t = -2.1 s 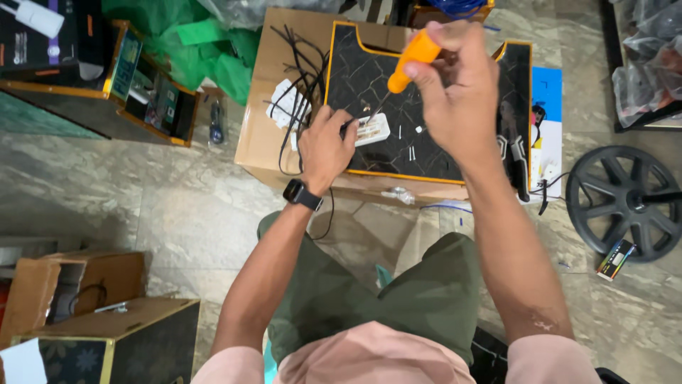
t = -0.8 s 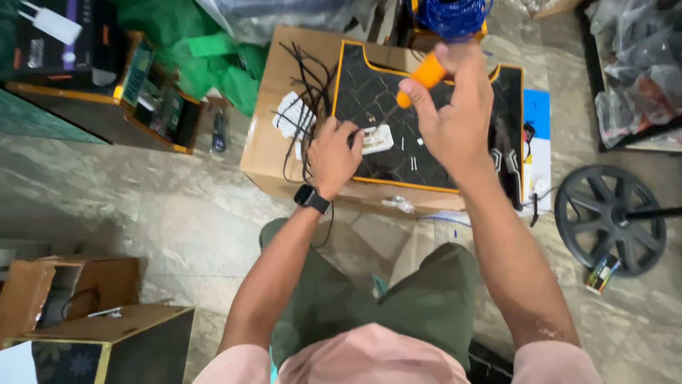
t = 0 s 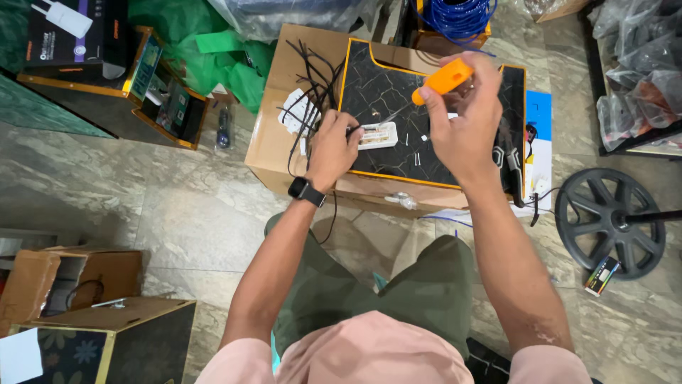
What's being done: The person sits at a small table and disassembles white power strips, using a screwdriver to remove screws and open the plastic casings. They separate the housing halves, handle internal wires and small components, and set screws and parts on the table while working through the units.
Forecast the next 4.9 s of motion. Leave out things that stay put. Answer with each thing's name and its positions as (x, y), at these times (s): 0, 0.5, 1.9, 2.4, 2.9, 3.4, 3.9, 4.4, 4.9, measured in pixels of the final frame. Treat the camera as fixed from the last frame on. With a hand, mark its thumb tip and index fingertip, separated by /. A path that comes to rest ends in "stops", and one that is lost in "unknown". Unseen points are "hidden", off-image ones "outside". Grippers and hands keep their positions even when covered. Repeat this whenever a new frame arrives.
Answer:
orange-handled screwdriver: (434, 87) (432, 95) (426, 96) (429, 103) (431, 105) (426, 105) (423, 104) (415, 81) (423, 87)
left hand: (359, 131)/(354, 127) (362, 130)/(356, 126) (354, 144)/(368, 138) (359, 142)/(369, 137) (357, 139)/(368, 136) (356, 139)/(368, 136) (355, 139)/(377, 134) (356, 139)/(376, 132) (364, 147)/(374, 136)
right hand: (424, 90)/(465, 60) (424, 99)/(462, 66) (420, 101)/(455, 71) (422, 108)/(455, 82) (422, 109)/(460, 79) (420, 112)/(450, 82) (418, 109)/(450, 75) (424, 78)/(437, 51) (421, 60)/(452, 56)

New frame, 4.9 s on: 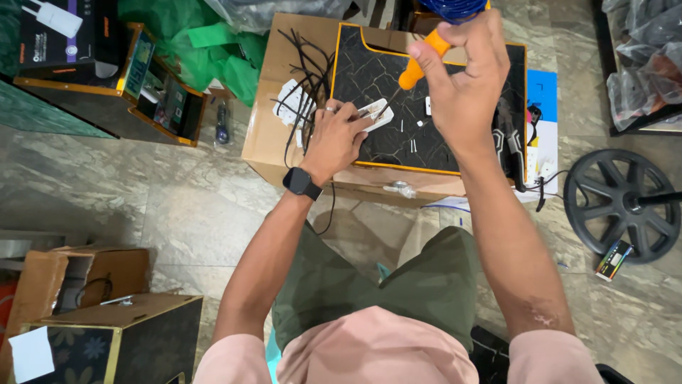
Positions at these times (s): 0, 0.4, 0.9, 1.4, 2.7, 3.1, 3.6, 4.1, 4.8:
orange-handled screwdriver: (416, 69) (412, 66) (406, 56) (403, 62) (418, 68) (439, 58) (444, 91) (426, 111) (430, 113)
white power strip base with brass contacts: (373, 116) (373, 116) (373, 117) (375, 118) (373, 118) (374, 118) (369, 118) (365, 106) (382, 96)
left hand: (362, 136)/(371, 124) (361, 137)/(371, 126) (362, 135)/(370, 127) (363, 134)/(373, 127) (362, 136)/(369, 130) (362, 136)/(372, 127) (360, 102)/(359, 100) (357, 99)/(355, 98) (376, 117)/(371, 93)
right hand: (412, 41)/(445, 34) (404, 42)/(435, 32) (414, 37)/(428, 24) (404, 46)/(423, 27) (418, 47)/(450, 32) (447, 33)/(482, 18) (456, 98)/(470, 89) (430, 122)/(435, 116) (381, 120)/(380, 105)

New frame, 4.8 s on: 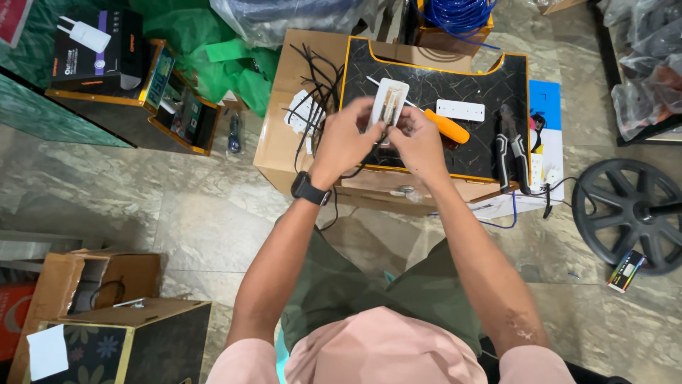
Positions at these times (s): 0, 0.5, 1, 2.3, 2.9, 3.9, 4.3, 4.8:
white power strip base with brass contacts: (389, 105) (387, 104) (388, 105) (394, 101) (405, 104) (409, 108) (409, 110) (389, 117)
left hand: (382, 124)/(378, 101) (386, 127)/(385, 105) (379, 125)/(381, 91) (383, 131)/(373, 96) (386, 135)/(387, 105) (391, 145)/(393, 107) (387, 144)/(391, 110) (372, 141)/(373, 121)
right hand: (387, 128)/(387, 113) (393, 129)/(394, 108) (391, 130)/(394, 109) (392, 126)/(398, 102) (398, 131)/(393, 116) (396, 131)/(392, 122) (396, 133)/(391, 126) (386, 142)/(392, 122)

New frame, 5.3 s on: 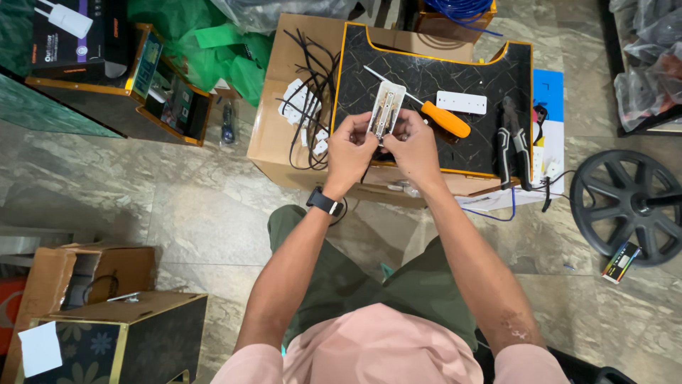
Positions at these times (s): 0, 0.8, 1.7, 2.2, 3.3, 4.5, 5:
orange-handled screwdriver: (434, 112) (434, 112) (434, 112) (433, 111) (450, 119) (440, 137) (425, 117)
white power strip base with brass contacts: (387, 110) (376, 116) (377, 116) (380, 119) (359, 106) (356, 109) (356, 111)
left hand: (373, 132)/(372, 115) (369, 119)/(369, 107) (371, 120)/(372, 107) (379, 121)/(371, 109) (366, 97)/(361, 95) (363, 106)/(361, 101) (346, 110)/(357, 88)
right hand: (382, 135)/(388, 114) (384, 139)/(388, 114) (383, 141)/(386, 115) (440, 128)/(448, 109) (457, 133)/(454, 113) (434, 128)/(444, 149) (424, 127)/(434, 116)

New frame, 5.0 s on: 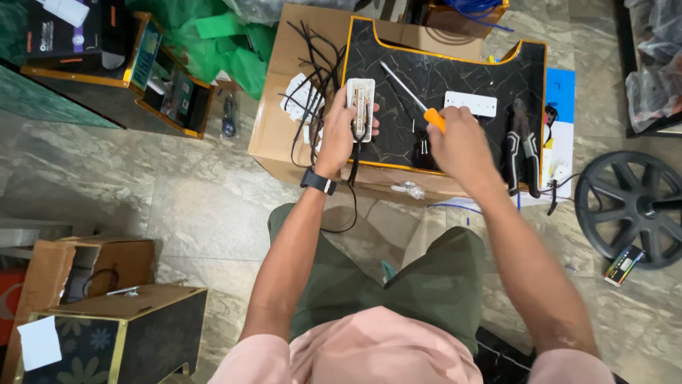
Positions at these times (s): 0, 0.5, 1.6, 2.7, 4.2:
white power strip base with brass contacts: (360, 109) (355, 106) (356, 106) (363, 111) (388, 120)
white power strip cover: (471, 103) (466, 103) (374, 101) (362, 108) (390, 118)
left hand: (350, 107)/(361, 85) (362, 120)/(357, 84) (344, 98)/(355, 74) (357, 100)/(370, 93) (385, 121)/(395, 111)
right hand: (430, 127)/(441, 115) (461, 114)/(464, 97) (373, 118)/(380, 102) (359, 128)/(373, 111) (471, 111)/(473, 108)

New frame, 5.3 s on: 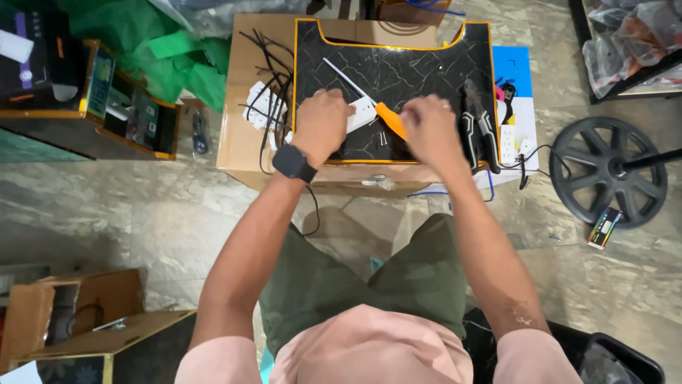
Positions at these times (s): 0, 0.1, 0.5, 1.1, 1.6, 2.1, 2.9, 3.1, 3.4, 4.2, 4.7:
left hand: (340, 121)/(350, 116) (346, 116)/(349, 119) (350, 124)/(348, 120) (344, 127)/(349, 125) (348, 122)/(353, 121) (348, 120)/(353, 118) (346, 133)/(343, 101) (349, 134)/(337, 97) (356, 132)/(339, 99) (356, 133)/(340, 104) (360, 137)/(351, 112)
right hand: (406, 116)/(409, 107) (430, 100)/(427, 95) (425, 118)/(424, 115) (373, 106)/(370, 104) (376, 106)/(379, 102) (387, 95)/(386, 87) (418, 108)/(415, 103) (374, 115)/(371, 109) (352, 120)/(347, 117) (352, 122)/(349, 115) (384, 108)/(386, 100)

